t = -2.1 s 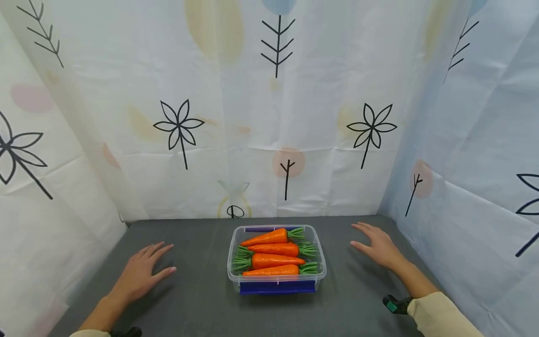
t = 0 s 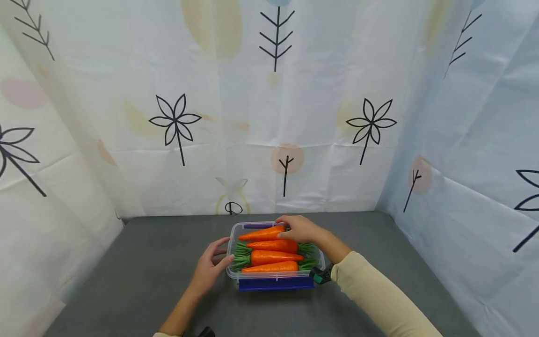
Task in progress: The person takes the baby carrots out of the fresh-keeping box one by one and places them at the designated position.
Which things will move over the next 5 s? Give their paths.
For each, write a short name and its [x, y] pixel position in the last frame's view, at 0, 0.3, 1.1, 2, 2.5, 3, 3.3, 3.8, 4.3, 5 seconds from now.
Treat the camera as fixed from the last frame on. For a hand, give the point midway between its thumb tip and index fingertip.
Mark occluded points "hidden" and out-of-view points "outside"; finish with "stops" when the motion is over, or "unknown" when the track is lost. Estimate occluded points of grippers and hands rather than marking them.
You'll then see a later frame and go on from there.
orange carrot with green top: [272, 233] [272, 232] [275, 231] [287, 216] [312, 212] [328, 221] [331, 227] [328, 230] [325, 231] [322, 233]
right hand: [275, 230] [272, 232] [273, 234] [290, 219] [314, 215] [330, 225] [333, 231] [330, 234] [330, 232] [322, 236]

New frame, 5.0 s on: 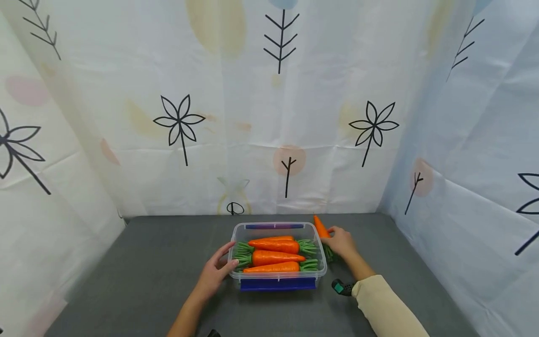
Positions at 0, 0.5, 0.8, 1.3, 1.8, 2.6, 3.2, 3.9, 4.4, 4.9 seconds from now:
orange carrot with green top: [281, 245] [281, 245] [281, 245] [281, 245] [281, 245] [281, 245] [281, 245] [280, 244] [284, 228] [308, 210]
right hand: [324, 237] [329, 237] [328, 236] [330, 236] [322, 214] [281, 223] [276, 240] [277, 245] [282, 228] [308, 211]

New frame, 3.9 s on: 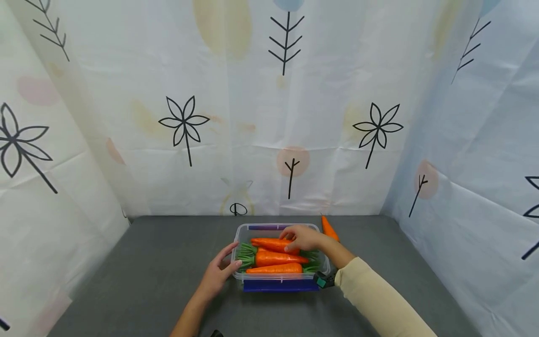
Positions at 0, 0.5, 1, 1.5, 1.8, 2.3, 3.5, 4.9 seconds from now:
orange carrot with green top: [283, 245] [287, 229] [311, 211] [335, 213] [342, 223] [343, 232] stops
right hand: [281, 246] [286, 229] [312, 212] [336, 215] [344, 224] [345, 234] [333, 212] [270, 253]

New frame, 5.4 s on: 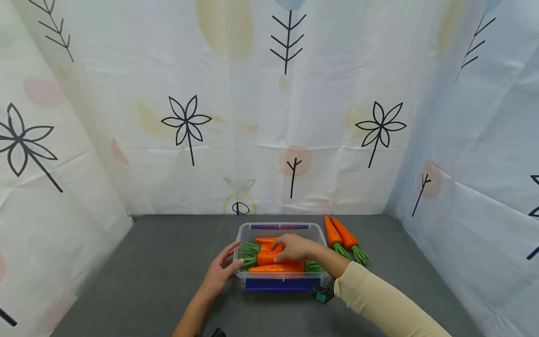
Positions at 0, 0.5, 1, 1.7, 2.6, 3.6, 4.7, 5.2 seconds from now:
orange carrot with green top: [274, 257] [278, 250] [291, 237] [323, 220] [351, 222] [358, 232] stops
right hand: [270, 259] [277, 251] [291, 237] [327, 224] [355, 226] [362, 227] [314, 214] [285, 238]

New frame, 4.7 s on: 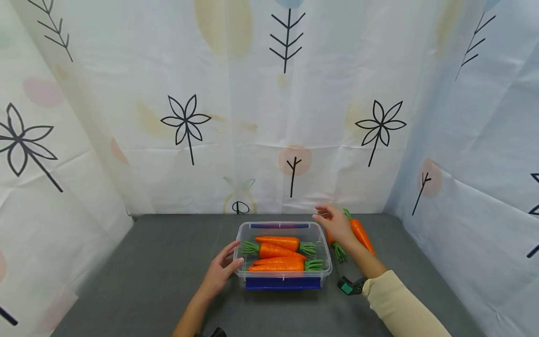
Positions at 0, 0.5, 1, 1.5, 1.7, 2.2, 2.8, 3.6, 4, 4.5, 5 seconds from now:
orange carrot with green top: [286, 267] [286, 267] [286, 267] [285, 269] [285, 270] [285, 268] [292, 226] [337, 199] [358, 209] [375, 226] [375, 238]
right hand: [314, 213] [285, 237] [279, 256] [277, 265] [278, 266] [281, 266] [291, 223] [337, 194] [359, 206] [376, 226] [377, 235]

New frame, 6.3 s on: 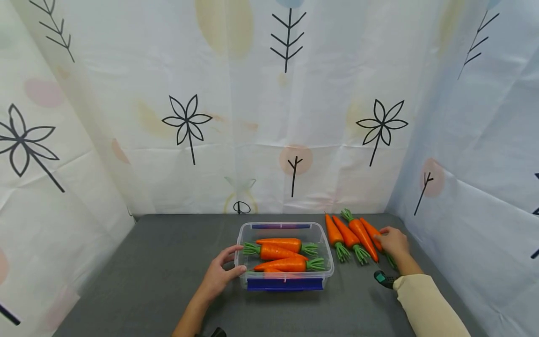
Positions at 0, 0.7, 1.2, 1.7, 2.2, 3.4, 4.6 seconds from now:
orange carrot with green top: [276, 253] [276, 253] [276, 253] [276, 253] [276, 253] [276, 254] [273, 238]
left hand: [242, 258] [242, 258] [242, 258] [251, 251] [268, 237] [272, 254] [267, 240]
right hand: [380, 236] [366, 226] [340, 234] [322, 241] stops

